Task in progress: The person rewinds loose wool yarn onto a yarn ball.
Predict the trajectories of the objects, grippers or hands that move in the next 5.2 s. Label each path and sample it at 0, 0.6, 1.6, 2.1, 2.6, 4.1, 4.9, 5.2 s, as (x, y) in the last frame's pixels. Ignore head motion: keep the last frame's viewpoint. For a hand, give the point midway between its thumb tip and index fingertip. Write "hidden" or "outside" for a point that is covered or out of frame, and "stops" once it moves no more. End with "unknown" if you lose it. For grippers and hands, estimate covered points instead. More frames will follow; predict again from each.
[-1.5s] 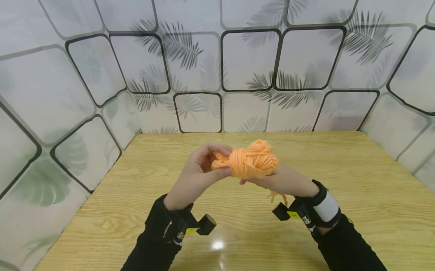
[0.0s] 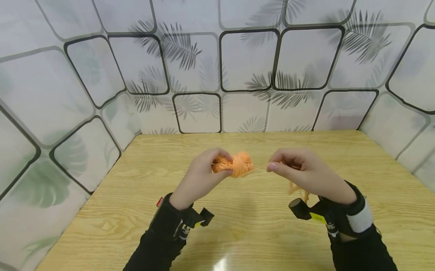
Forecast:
orange yarn ball: (236, 165) (247, 186) (246, 161) (230, 141) (227, 144) (255, 195) (247, 159) (235, 146)
left hand: (232, 167) (241, 187) (231, 162) (219, 147) (221, 148) (247, 193) (232, 161) (225, 151)
right hand: (269, 168) (280, 153) unknown

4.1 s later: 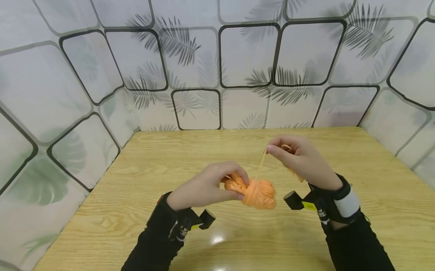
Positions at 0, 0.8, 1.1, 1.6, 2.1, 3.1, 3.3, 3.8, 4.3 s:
orange yarn ball: (255, 193) (246, 157) (235, 144) (232, 146) (238, 158) (257, 189) (257, 186) (246, 156) (233, 140)
left hand: (246, 191) (232, 159) (225, 149) (226, 152) (233, 163) (245, 187) (243, 184) (231, 159) (220, 145)
right hand: (267, 151) (244, 167) (238, 175) (248, 178) (262, 165) (264, 155) (259, 160) (251, 168) (242, 174)

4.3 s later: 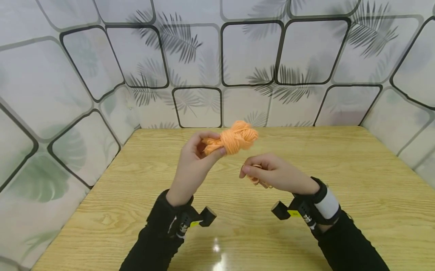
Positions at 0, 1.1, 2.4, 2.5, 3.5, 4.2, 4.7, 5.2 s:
orange yarn ball: (235, 139) (230, 146) (256, 201) (256, 198) (237, 145) (231, 142) (235, 152) (242, 165)
left hand: (222, 144) (224, 151) (242, 194) (241, 192) (225, 148) (224, 147) (230, 157) (236, 168)
right hand: (243, 174) (257, 184) (263, 164) (261, 165) (242, 179) (246, 186) (252, 181) (263, 168)

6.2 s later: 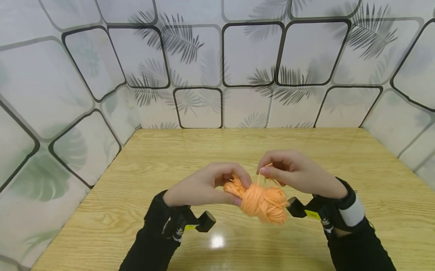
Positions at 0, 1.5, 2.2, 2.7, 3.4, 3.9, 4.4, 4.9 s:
orange yarn ball: (258, 200) (240, 146) (242, 160) (246, 176) (257, 205) (258, 192) (251, 164) (241, 147)
left hand: (245, 194) (230, 151) (237, 164) (240, 178) (247, 200) (241, 186) (236, 164) (230, 151)
right hand: (261, 173) (247, 188) (261, 177) (267, 170) (265, 170) (256, 176) unknown

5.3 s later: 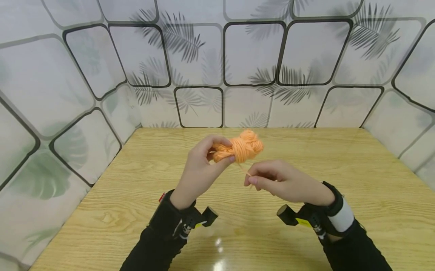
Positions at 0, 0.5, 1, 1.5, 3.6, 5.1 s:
orange yarn ball: (241, 148) (244, 155) (247, 166) (252, 177) (258, 165) (243, 150)
left hand: (232, 152) (237, 159) (242, 169) (246, 179) (243, 164) (235, 146)
right hand: (249, 183) (258, 179) (262, 171) (265, 166) (256, 174) (249, 161)

